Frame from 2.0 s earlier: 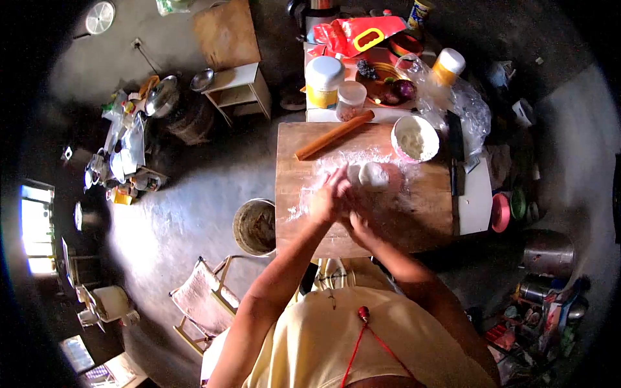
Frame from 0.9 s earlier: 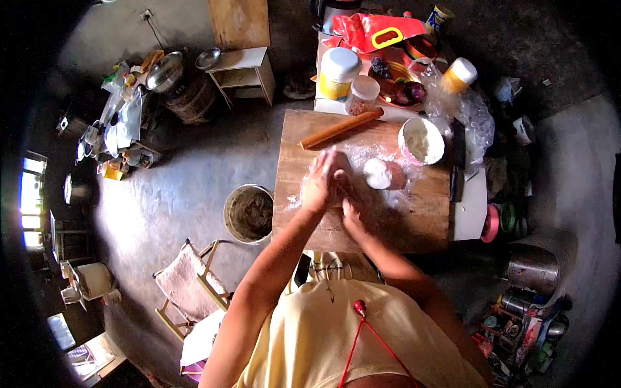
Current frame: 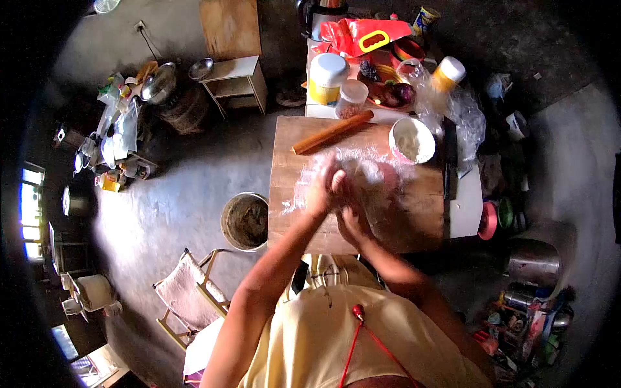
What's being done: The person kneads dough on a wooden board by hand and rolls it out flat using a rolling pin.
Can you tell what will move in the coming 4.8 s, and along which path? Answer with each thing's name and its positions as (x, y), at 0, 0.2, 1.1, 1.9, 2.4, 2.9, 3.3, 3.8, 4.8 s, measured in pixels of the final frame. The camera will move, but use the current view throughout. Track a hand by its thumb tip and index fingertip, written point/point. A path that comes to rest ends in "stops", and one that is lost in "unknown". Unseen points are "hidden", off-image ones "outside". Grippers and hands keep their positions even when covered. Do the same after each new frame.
left hand: (342, 174)/(329, 153) (342, 182)/(334, 163) (337, 174)/(332, 158) (340, 166)/(331, 147) (342, 166)/(331, 150) (351, 183)/(342, 161) (345, 181)/(336, 160) (337, 181)/(329, 159) (350, 163)/(332, 141)
right hand: (335, 203)/(337, 188) (336, 208)/(339, 195) (339, 202)/(340, 190) (337, 201)/(340, 183) (335, 207)/(338, 186) (337, 211)/(344, 187) (331, 211)/(338, 185) (338, 209)/(343, 189) (365, 220)/(367, 195)

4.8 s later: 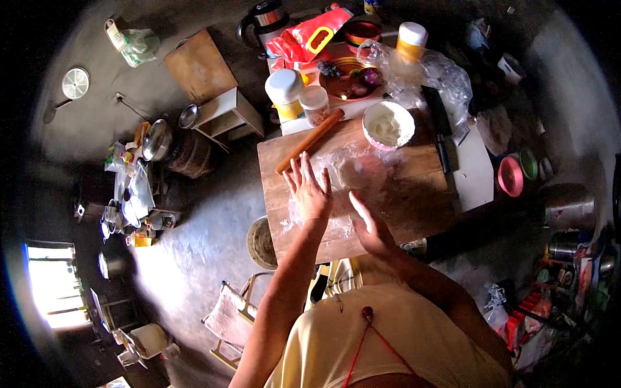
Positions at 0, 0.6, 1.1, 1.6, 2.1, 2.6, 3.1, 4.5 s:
larger piece of white dough: (351, 174) (351, 174) (351, 174) (359, 178) (304, 211) (315, 213) (310, 215) (330, 210)
smaller piece of white dough: hidden (315, 202) (337, 208) (392, 186) (350, 176) (386, 122) (393, 124) (393, 124)
left hand: (327, 170)/(304, 154) (268, 165)/(262, 151) (319, 184)/(315, 170) (361, 187)/(349, 171) (304, 206)/(297, 203) (315, 209)/(311, 203) (309, 211)/(305, 203) (296, 229)/(291, 207)
right hand: (357, 220)/(352, 196) (314, 197)/(319, 176) (337, 217)/(333, 201) (385, 195)/(390, 178) (356, 186)/(345, 170) (386, 125)/(389, 110) (369, 147)/(366, 140) (329, 142)/(319, 136)

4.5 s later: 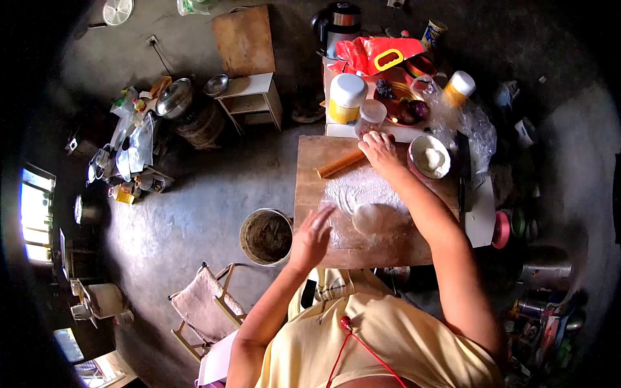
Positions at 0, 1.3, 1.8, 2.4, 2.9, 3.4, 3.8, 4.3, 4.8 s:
wooden rolling pin: (351, 158) (359, 200) (367, 235) (354, 201) (359, 207) (366, 227) (371, 239) (369, 225) (360, 192)
larger piece of white dough: (370, 219) (369, 210) (372, 213) (364, 208) (361, 201) (364, 208) (362, 215) (369, 215) (367, 209)
left hand: (330, 230)/(333, 207) (341, 183)/(333, 156) (351, 249)/(338, 225) (331, 190)/(311, 169) (336, 200)/(315, 180) (347, 237)/(337, 218) (351, 250)/(349, 236) (350, 218)/(333, 196) (336, 155)/(319, 135)
right hand: (372, 156)/(365, 148) (368, 172)/(376, 143) (383, 232)/(386, 199) (360, 170)/(370, 139) (356, 185)/(357, 148) (380, 227)/(385, 190) (362, 199)/(362, 185) (382, 202)/(388, 176) (374, 156)/(379, 137)

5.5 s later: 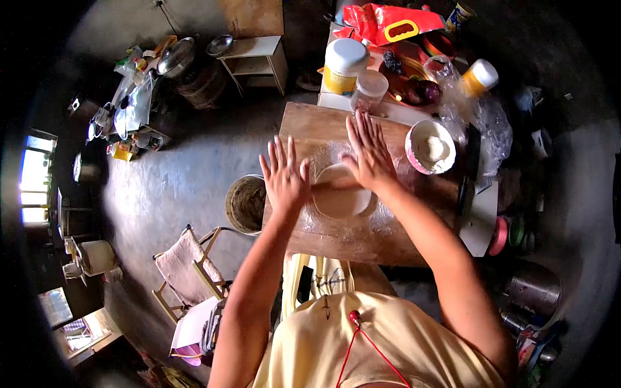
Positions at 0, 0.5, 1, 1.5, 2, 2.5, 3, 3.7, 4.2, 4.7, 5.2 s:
wooden rolling pin: (333, 184) (340, 221) (340, 180) (341, 213) (337, 162) (340, 198) (353, 167) (350, 191) (289, 179) (285, 186) (305, 201)
larger piece of white dough: (341, 194) (343, 195) (344, 190) (345, 191) (344, 190) (344, 186) (347, 186) (345, 184) (345, 184) (343, 181) (345, 186)
left hand: (306, 161)/(287, 139) (319, 234)/(310, 204) (318, 145)/(305, 118) (308, 217)/(306, 199) (314, 134)/(291, 109) (315, 204)/(316, 175) (342, 135)/(335, 104) (302, 191)/(302, 179) (261, 208)/(255, 200) (258, 219)/(253, 210) (270, 226)/(266, 219)
right hand: (342, 155)/(351, 117) (357, 227)/(373, 190) (352, 155)/(367, 118) (375, 219)/(375, 206) (350, 137)/(368, 100) (355, 220)/(375, 184) (369, 152)/(383, 122) (412, 155)/(411, 154) (416, 148)/(418, 148) (322, 214)/(318, 184) (365, 171)/(364, 151)

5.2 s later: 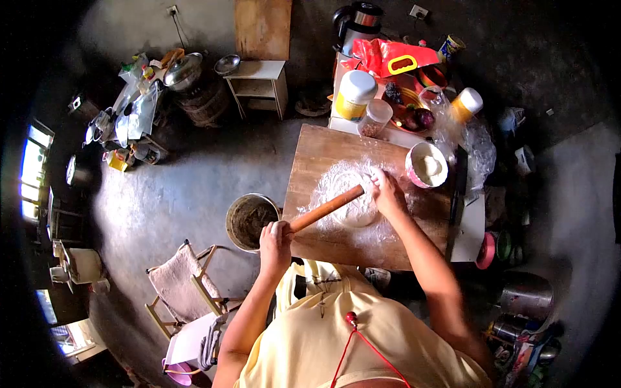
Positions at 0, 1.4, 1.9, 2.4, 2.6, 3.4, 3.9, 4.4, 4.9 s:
wooden rolling pin: (322, 210) (339, 193) (339, 187) (336, 192) (339, 187) (342, 177) (343, 218) (336, 199) (345, 224)
larger piece of white dough: (352, 201) (344, 206) (343, 200) (343, 202) (342, 201) (343, 195) (343, 200) (341, 195) (346, 202)
left hand: (289, 234)/(286, 227) (319, 177)/(307, 150) (322, 166)/(313, 144) (319, 174)/(310, 153) (320, 166)/(308, 144) (327, 144)/(315, 121) (325, 227)/(315, 203) (318, 206)/(313, 189) (320, 233)/(318, 220)
right hand: (371, 187)/(371, 169) (356, 179)/(356, 156) (355, 175)/(370, 149) (345, 178)/(350, 150) (350, 169)/(364, 141) (355, 161)/(366, 131) (361, 223)/(362, 192) (355, 174)/(356, 155) (376, 201)/(382, 195)

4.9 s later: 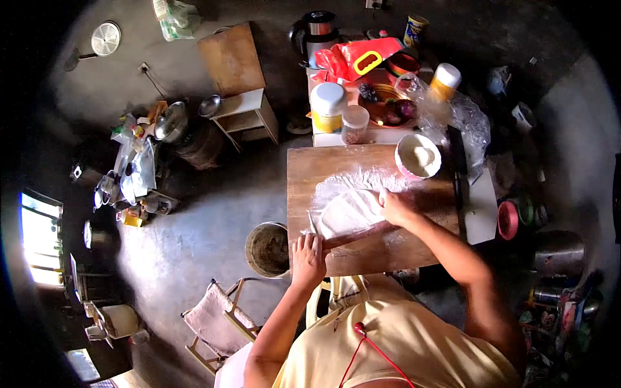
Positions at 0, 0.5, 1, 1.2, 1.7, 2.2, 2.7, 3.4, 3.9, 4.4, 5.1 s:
wooden rolling pin: (347, 237) (341, 200) (358, 223) (362, 226) (359, 215) (354, 218) (322, 217) (321, 224) (356, 235) (344, 205) (347, 216)
larger piece of white dough: (347, 213) (353, 211) (353, 210) (355, 210) (362, 210) (362, 210) (356, 214) (353, 205) stops
left hand: (326, 251)/(321, 239) (318, 180)/(298, 164) (342, 233)/(329, 210) (344, 239)/(335, 213) (342, 225)/(337, 210) (330, 236)/(325, 226) (305, 248)/(297, 242) (298, 251)/(292, 247) (337, 247)/(331, 233) (323, 179)/(304, 161) (331, 208)/(316, 188)
right hand: (376, 205)/(381, 198) (346, 177)/(346, 144) (368, 229)/(373, 195) (370, 235)/(371, 201) (393, 197)/(392, 194) (420, 170)/(412, 168) (378, 197)/(382, 191) (371, 192)/(373, 186) (378, 220)/(373, 206) (346, 180)/(346, 148) (357, 202)/(357, 174)

